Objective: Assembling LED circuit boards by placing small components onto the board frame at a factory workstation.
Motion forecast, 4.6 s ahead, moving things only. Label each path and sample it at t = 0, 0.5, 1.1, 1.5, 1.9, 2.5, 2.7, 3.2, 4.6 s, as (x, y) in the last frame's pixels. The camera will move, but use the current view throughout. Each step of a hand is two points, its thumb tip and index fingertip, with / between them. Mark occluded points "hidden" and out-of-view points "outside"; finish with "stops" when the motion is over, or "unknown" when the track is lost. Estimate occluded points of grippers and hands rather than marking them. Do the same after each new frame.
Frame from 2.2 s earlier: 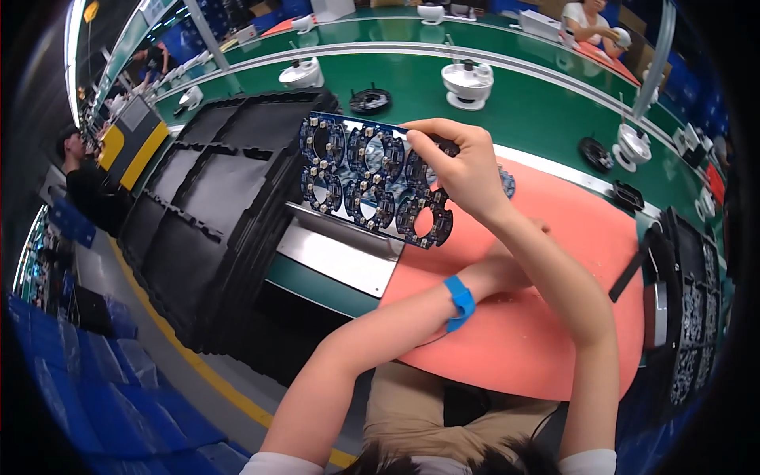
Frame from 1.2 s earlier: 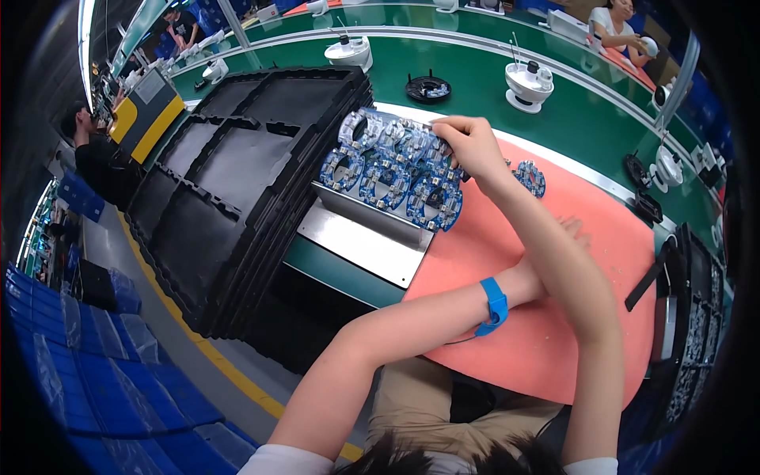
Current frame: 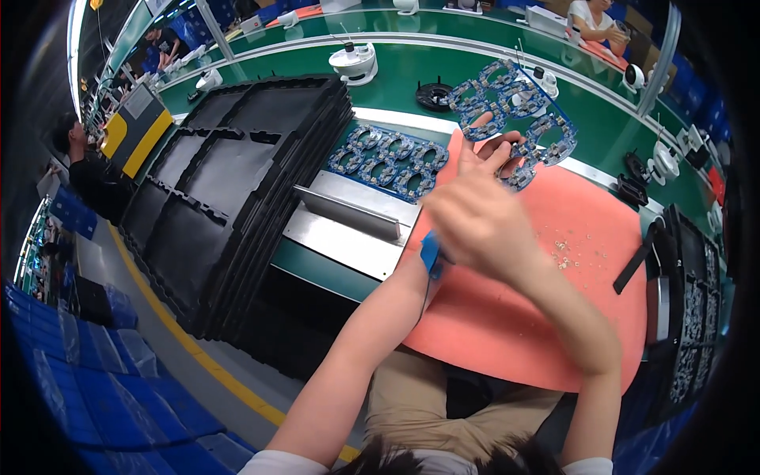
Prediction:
blue circuit board panel: (513, 119) (515, 118) (467, 117) (482, 123) (488, 119) (532, 133) (540, 141) (542, 153) (533, 133)
thin circuit board edge strip: (354, 208) (373, 165) (529, 211) (520, 214) (523, 220) (582, 222) (570, 238) (586, 230) (580, 251)
left hand: (507, 143)/(483, 114) (515, 153)/(493, 117) (486, 145)/(461, 119) (499, 152)/(473, 124) (506, 164)/(489, 128) (526, 193)/(538, 163) (529, 195)/(546, 170) (529, 200)/(542, 177) (522, 186)/(537, 159)
right hand: (442, 220)/(434, 202) (467, 192)/(457, 167) (571, 200)/(566, 196) (564, 208)/(560, 204) (569, 210)/(564, 210) (609, 256)/(609, 249) (602, 270)/(602, 262) (606, 266)/(608, 261) (604, 292)/(603, 285)

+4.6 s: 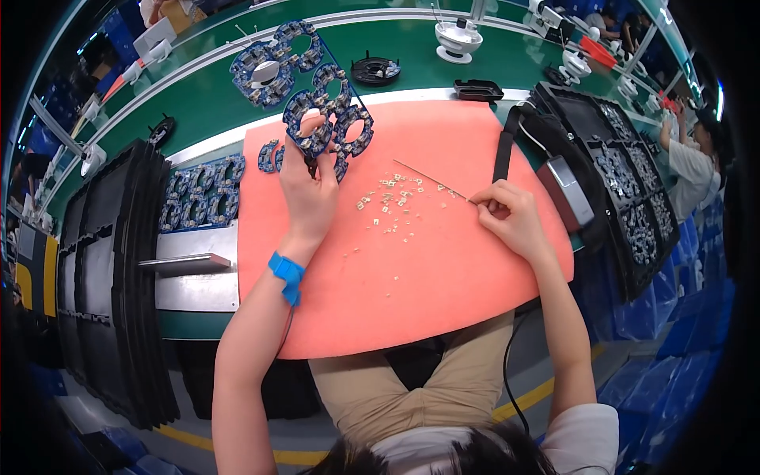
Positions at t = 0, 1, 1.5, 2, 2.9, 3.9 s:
blue circuit board panel: (305, 95) (309, 92) (306, 92) (304, 92) (306, 91) (288, 90)
thin circuit board edge strip: (432, 180) (416, 186) (405, 207) (402, 210) (395, 214) (381, 204)
pile of small pale scraps: (393, 199) (395, 200) (391, 211) (390, 214) (388, 229) (388, 229)
left hand: (322, 153)/(320, 119) (325, 147)/(321, 117) (322, 145)/(318, 117) (325, 148)/(320, 117) (324, 143)/(320, 116) (312, 144)/(304, 113)
right hand: (484, 208)/(478, 201) (465, 213)/(459, 207) (460, 233)/(453, 226) (457, 235)/(450, 227) (452, 238)/(445, 230) (440, 217)/(430, 211)

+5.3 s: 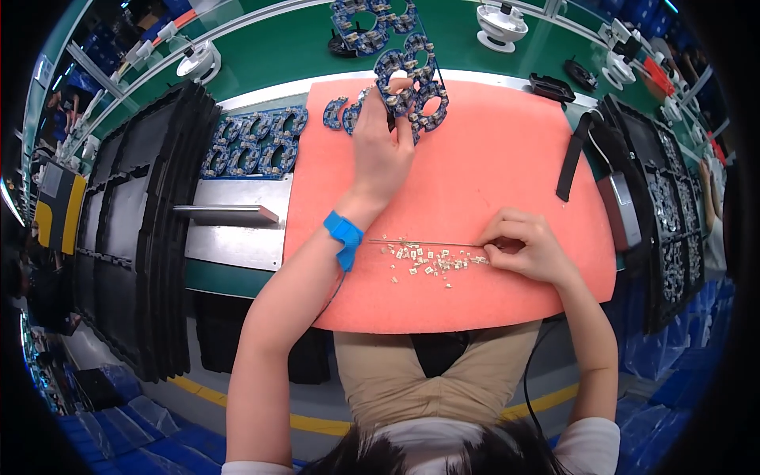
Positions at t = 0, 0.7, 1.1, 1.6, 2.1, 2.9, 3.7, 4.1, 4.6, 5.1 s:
blue circuit board panel: (394, 57) (385, 56) (397, 54) (399, 53) (398, 53) (390, 55) (397, 53) (402, 61) (404, 70) (407, 76)
thin circuit board edge strip: (426, 243) (424, 226) (428, 249) (431, 264) (424, 226) (410, 237) (449, 243) (427, 282) (423, 299) (422, 304)
pile of small pale scraps: (427, 258) (433, 254) (432, 258) (431, 272) (436, 275) (436, 275) (436, 275) (431, 292) (427, 308) (424, 314)
right hand: (493, 251)/(485, 244) (486, 227)/(480, 221) (494, 248)/(486, 242) (498, 263)/(492, 258) (490, 232)/(481, 226) (472, 234)/(462, 228) (509, 269)/(504, 262) (495, 294)/(487, 288) (491, 304)/(484, 299) (492, 307)/(484, 303)

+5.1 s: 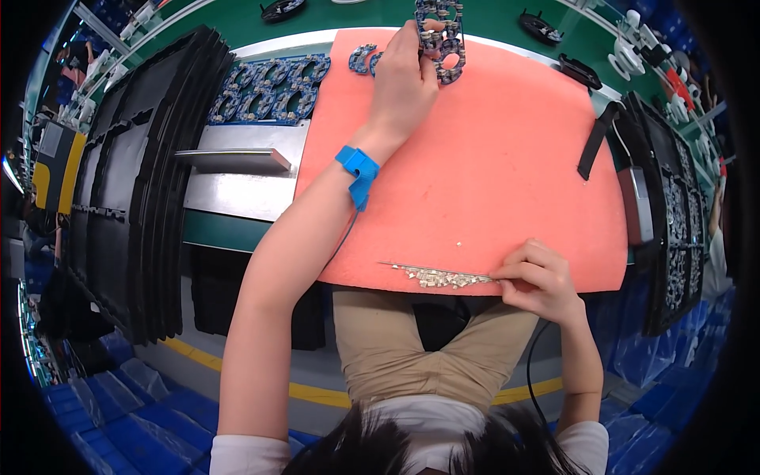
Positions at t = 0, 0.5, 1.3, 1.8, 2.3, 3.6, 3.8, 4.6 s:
blue circuit board panel: (439, 31) (440, 33) (441, 41) (441, 46) (441, 49) (441, 42) (434, 30) (420, 12)
thin circuit board edge strip: (435, 270) (436, 274) (436, 281) (437, 283) (437, 288) hidden hidden hidden
left hand: (424, 56)/(436, 30) (420, 55)/(436, 31) (424, 53)/(439, 28) (425, 55)/(436, 22) (426, 54)/(435, 22) (424, 53)/(437, 26) (417, 56)/(429, 30) (414, 62)/(411, 33)
right hand: (505, 280)/(499, 274) (508, 283)/(501, 277) (509, 285)/(502, 282) (510, 285)/(503, 282) (511, 289)/(504, 286) (508, 303)/(503, 297) (484, 288)/(482, 279) (512, 295)/(521, 287)

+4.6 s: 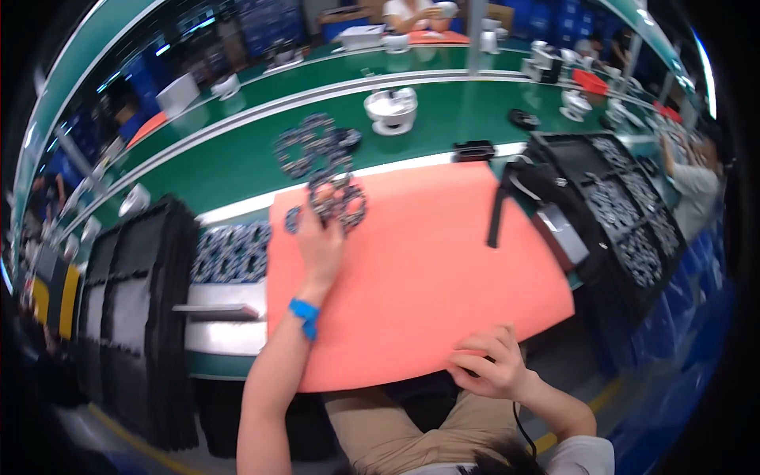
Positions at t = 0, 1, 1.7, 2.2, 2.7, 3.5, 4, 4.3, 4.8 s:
right hand: (455, 365)/(453, 357) outside outside unknown

